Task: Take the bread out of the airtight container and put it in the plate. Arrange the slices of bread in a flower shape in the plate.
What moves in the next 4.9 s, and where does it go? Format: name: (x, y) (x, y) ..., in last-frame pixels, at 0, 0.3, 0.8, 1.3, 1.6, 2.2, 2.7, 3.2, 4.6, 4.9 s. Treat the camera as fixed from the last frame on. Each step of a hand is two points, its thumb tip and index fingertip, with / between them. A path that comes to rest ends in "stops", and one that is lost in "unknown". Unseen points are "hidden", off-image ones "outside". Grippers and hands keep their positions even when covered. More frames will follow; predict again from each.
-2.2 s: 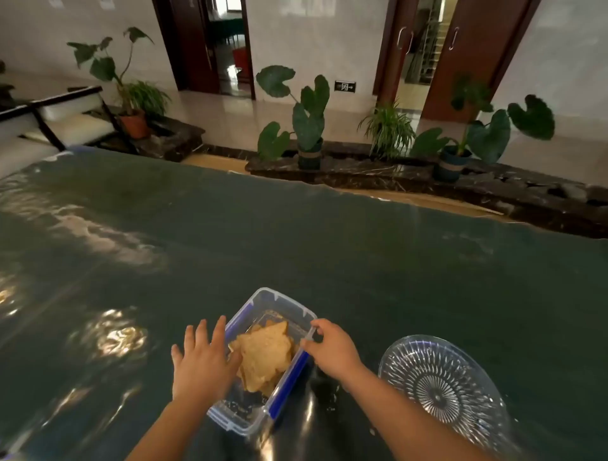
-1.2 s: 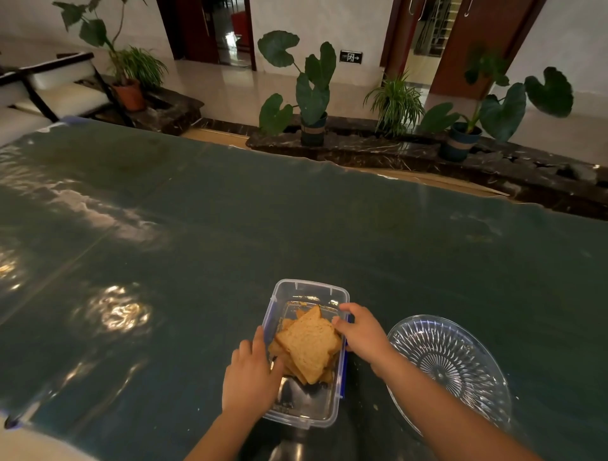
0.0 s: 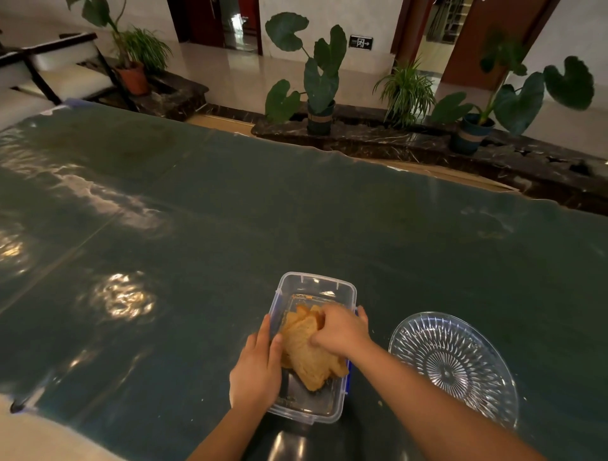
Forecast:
clear plastic container with blue latches: (311, 347) (308, 347) (311, 347) (311, 347) (311, 347) (311, 347) (311, 347) (304, 335) stops
slice of bread: (313, 350) (354, 329) (465, 369) (456, 380) (461, 379) stops
slice of bread: hidden (361, 288) (428, 359) (416, 367) (421, 362) stops
slice of bread: hidden (314, 338) (314, 338) (314, 338) (314, 338) (315, 346) (316, 346) (393, 310) (458, 374) (457, 373)
slice of bread: hidden (297, 332) (297, 332) (297, 332) (297, 332) (297, 332) (295, 328) (364, 325) (441, 362) (435, 353)
left hand: (277, 335)/(268, 310) (278, 336)/(268, 311) (298, 347)/(281, 316) (305, 354)/(291, 319) (305, 354)/(292, 318) (300, 350)/(286, 315) (295, 349)/(281, 317) (298, 348)/(280, 315) (426, 366)/(421, 344) (429, 355)/(414, 335)
right hand: (309, 338)/(318, 331) (363, 320)/(372, 308) (466, 362)/(472, 351) (469, 374)/(475, 358) (407, 341)/(408, 317) (319, 332)/(320, 299) (302, 332)/(312, 314) (392, 297)/(406, 288) (480, 379)/(488, 372) (478, 378)/(483, 373)

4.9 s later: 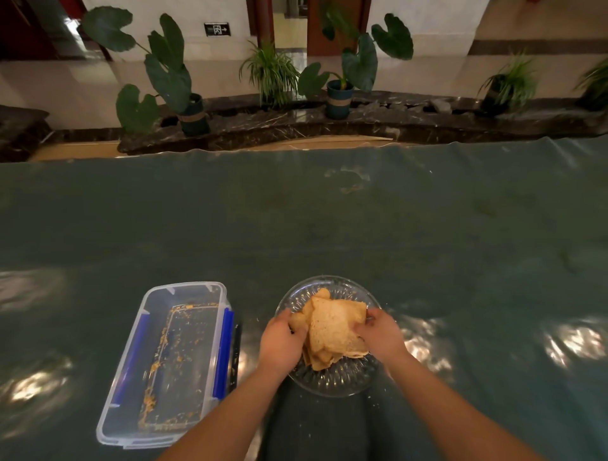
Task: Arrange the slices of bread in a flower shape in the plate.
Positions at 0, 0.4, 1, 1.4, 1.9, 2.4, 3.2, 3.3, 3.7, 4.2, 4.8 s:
slice of bread: (320, 336) (320, 336) (320, 336) (320, 336) (320, 336) (324, 339) (339, 351) (344, 357) (352, 356) (350, 351) (348, 350)
slice of bread: (292, 335) (292, 335) (292, 335) (292, 335) (292, 335) (298, 337) (298, 346) (302, 351) (307, 346) stops
slice of bread: (338, 326) (332, 334) (359, 277) (342, 286) (347, 292) stops
slice of bread: (304, 320) (301, 322) (316, 301) (309, 299) (314, 305) stops
left hand: (303, 323)/(292, 309) (295, 324)/(288, 307) (302, 279)/(299, 266) (307, 279)/(303, 273) (283, 305)/(279, 290) (297, 335)/(303, 337) (285, 331)/(286, 326) (287, 332)/(288, 327) (292, 322)/(300, 320) (291, 321)/(294, 312) (290, 321)/(293, 313)
right hand: (351, 324)/(357, 316) (348, 331)/(356, 326) (374, 273)/(376, 268) (357, 287)/(358, 284) (371, 292)/(376, 293) (336, 338)/(344, 344) (353, 348)/(362, 345) (359, 351)/(367, 348) (370, 341)/(367, 335) (361, 327)/(362, 327) (361, 329)/(366, 323)

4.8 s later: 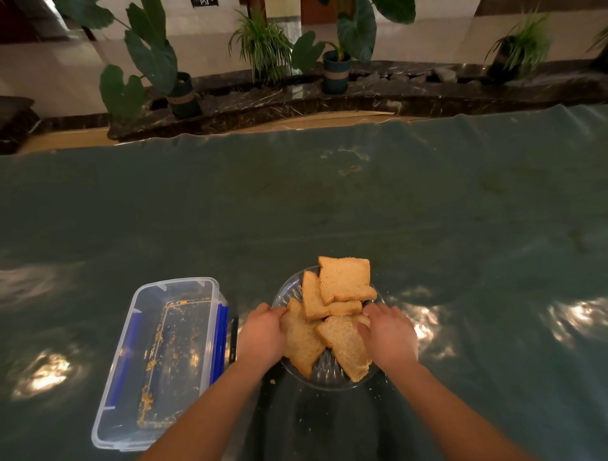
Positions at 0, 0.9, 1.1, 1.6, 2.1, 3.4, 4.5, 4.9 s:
slice of bread: (346, 279) (346, 279) (344, 278) (354, 273) (364, 282) (361, 299) (351, 291) (352, 289)
slice of bread: (313, 298) (315, 297) (315, 295) (317, 285) (312, 288) (314, 291) (307, 285) (313, 265)
left hand: (285, 315)/(289, 306) (307, 299)/(307, 314) (312, 300)/(309, 309) (301, 292)/(301, 287) (287, 287)/(294, 280) (289, 274)/(302, 272) (287, 270)/(291, 260) (292, 255)/(295, 242)
right hand: (360, 320)/(365, 313) (372, 277)/(383, 281) (359, 278)/(377, 274) (373, 275)/(373, 265) (382, 285)/(383, 271) (378, 292)/(362, 279) (367, 285)/(365, 256) (372, 285)/(363, 267)

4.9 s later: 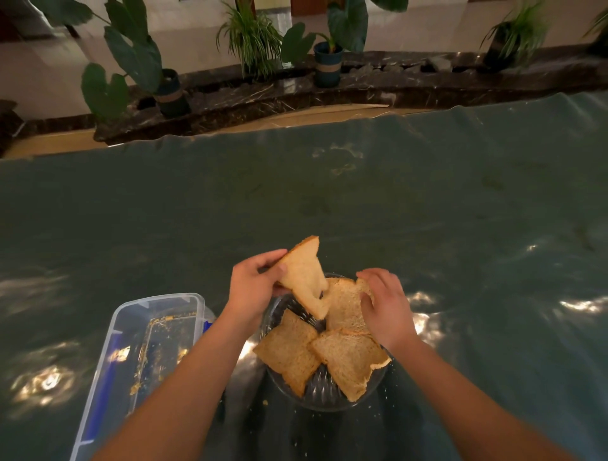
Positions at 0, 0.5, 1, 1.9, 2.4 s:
slice of bread: (347, 305) (338, 316) stops
slice of bread: (305, 277) (316, 305) (302, 301) stops
left hand: (282, 266)/(285, 253) (294, 290)/(297, 280) (275, 296)/(274, 281) (275, 300)/(281, 293) (264, 290)/(267, 278)
right hand: (369, 295)/(359, 275) (341, 293)/(341, 283) (337, 293)/(331, 286) (340, 290)/(330, 286) (348, 289)/(337, 284)

